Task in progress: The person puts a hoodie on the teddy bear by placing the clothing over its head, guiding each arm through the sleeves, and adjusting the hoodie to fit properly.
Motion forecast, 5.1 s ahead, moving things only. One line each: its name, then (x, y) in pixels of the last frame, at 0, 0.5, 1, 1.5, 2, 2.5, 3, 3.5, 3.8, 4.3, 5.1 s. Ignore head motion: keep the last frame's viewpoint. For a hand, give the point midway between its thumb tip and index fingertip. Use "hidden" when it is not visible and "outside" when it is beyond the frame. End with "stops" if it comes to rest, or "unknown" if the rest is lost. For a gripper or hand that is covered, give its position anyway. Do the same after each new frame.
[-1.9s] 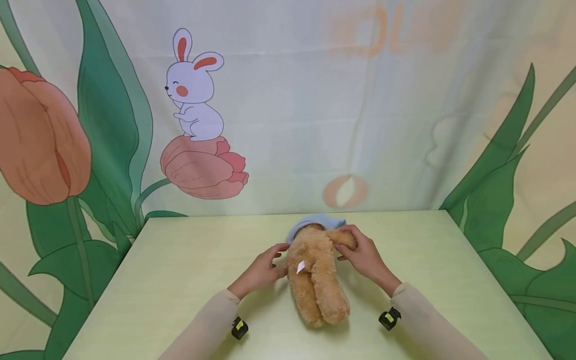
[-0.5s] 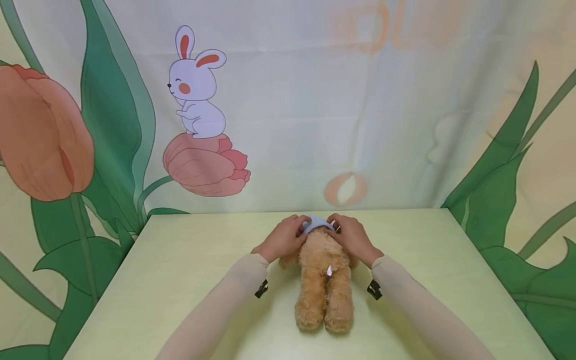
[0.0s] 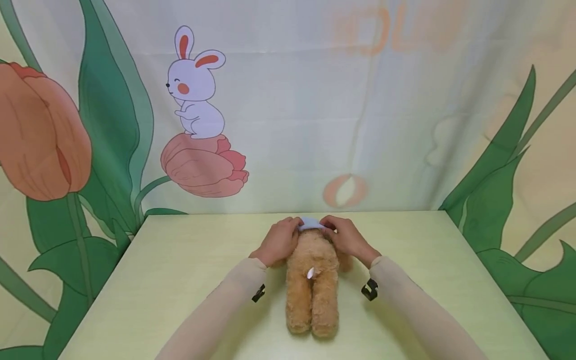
tan teddy bear: (312, 269) (305, 271) (306, 272) (307, 273) (306, 274) (306, 275) (306, 276) (306, 279) stops
light blue hoodie: (311, 223) (304, 226) (302, 229) (303, 231) (303, 234) (301, 236) (301, 239) (303, 239) stops
left hand: (294, 222) (290, 236) (290, 247) (289, 249) (290, 245) (287, 250) (291, 253) (291, 254) (289, 255) (290, 269) (292, 266)
right hand: (309, 222) (305, 232) (304, 244) (306, 243) (309, 248) (304, 249) (305, 251) (305, 250) (306, 252) (307, 265) (310, 259)

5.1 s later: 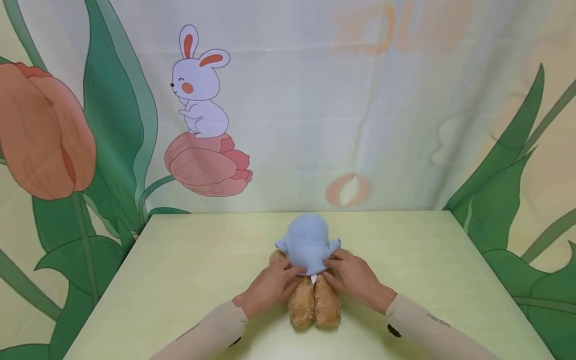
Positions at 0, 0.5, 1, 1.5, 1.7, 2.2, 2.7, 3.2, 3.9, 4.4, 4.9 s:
left hand: (296, 266) (295, 267) (294, 253) (296, 224) (298, 221) (298, 225) (299, 225) (298, 230) (298, 230) (296, 227) (296, 232)
right hand: (314, 259) (317, 260) (322, 248) (314, 225) (310, 222) (307, 227) (307, 223) (307, 229) stops

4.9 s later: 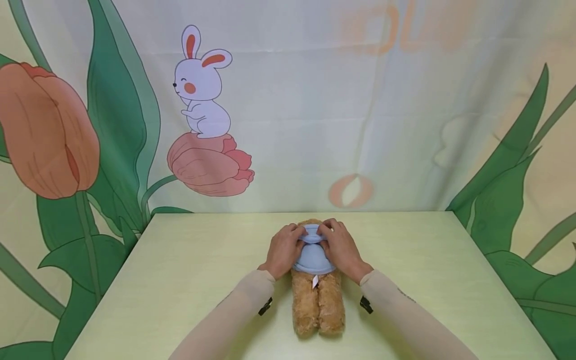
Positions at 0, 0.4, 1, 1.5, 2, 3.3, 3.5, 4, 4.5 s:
tan teddy bear: (316, 279) (316, 279) (317, 280) (317, 281) (317, 280) (316, 266) (315, 265) (309, 268) (309, 263)
light blue hoodie: (312, 250) (312, 252) (313, 257) (313, 260) (314, 255) (313, 239) (315, 237) (316, 239) (306, 237)
left hand: (297, 232) (296, 230) (294, 235) (298, 241) (295, 236) (291, 245) (291, 240) (296, 241) (281, 254)
right hand: (310, 231) (309, 229) (310, 234) (314, 237) (316, 235) (318, 235) (317, 234) (310, 253) (317, 234)

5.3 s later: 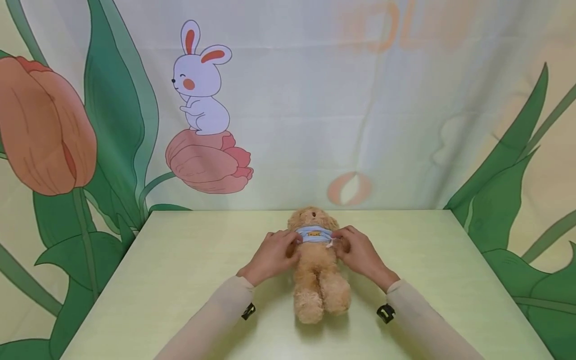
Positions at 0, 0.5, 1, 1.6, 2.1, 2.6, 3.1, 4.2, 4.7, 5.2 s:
left hand: (294, 240) (304, 241) (309, 244) (310, 246) (313, 248) stops
right hand: (322, 235) (328, 237) (321, 243) (317, 243) (318, 248) (320, 247) (322, 242) (321, 238) (323, 239) (324, 245)

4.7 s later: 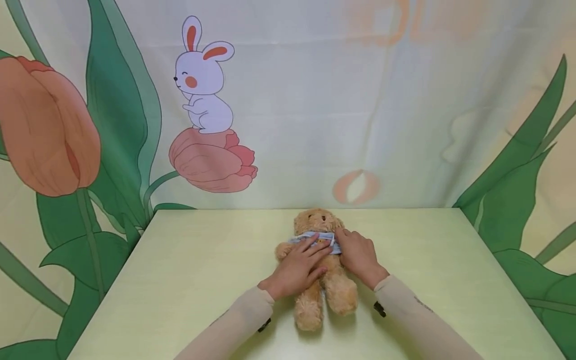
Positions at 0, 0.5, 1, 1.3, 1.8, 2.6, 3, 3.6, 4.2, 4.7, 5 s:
light blue hoodie: (317, 240) (323, 242) (329, 244) (326, 242) (325, 243) (323, 243) (323, 245) (326, 243) (315, 239) stops
left hand: (320, 249) (320, 248) (324, 242) (324, 242) (326, 245) (330, 246) (328, 248) (312, 235) (280, 237) (291, 248) (295, 246)
right hand: (329, 238) (330, 244) (343, 238) (338, 234) (340, 237) (339, 238) (345, 236) (331, 232) (312, 239) stops

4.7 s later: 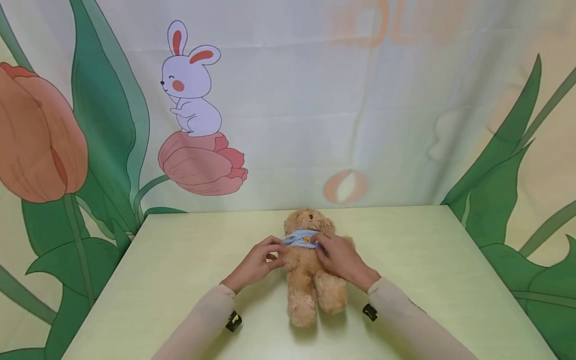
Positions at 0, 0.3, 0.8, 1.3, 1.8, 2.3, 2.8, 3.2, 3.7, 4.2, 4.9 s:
left hand: (282, 248) (286, 247) (280, 246) (282, 248) (283, 246) (282, 247) (283, 240) (280, 241) (280, 240) (265, 237) (271, 240)
right hand: (305, 238) (306, 238) (295, 241) (292, 246) (297, 248) (295, 249) stops

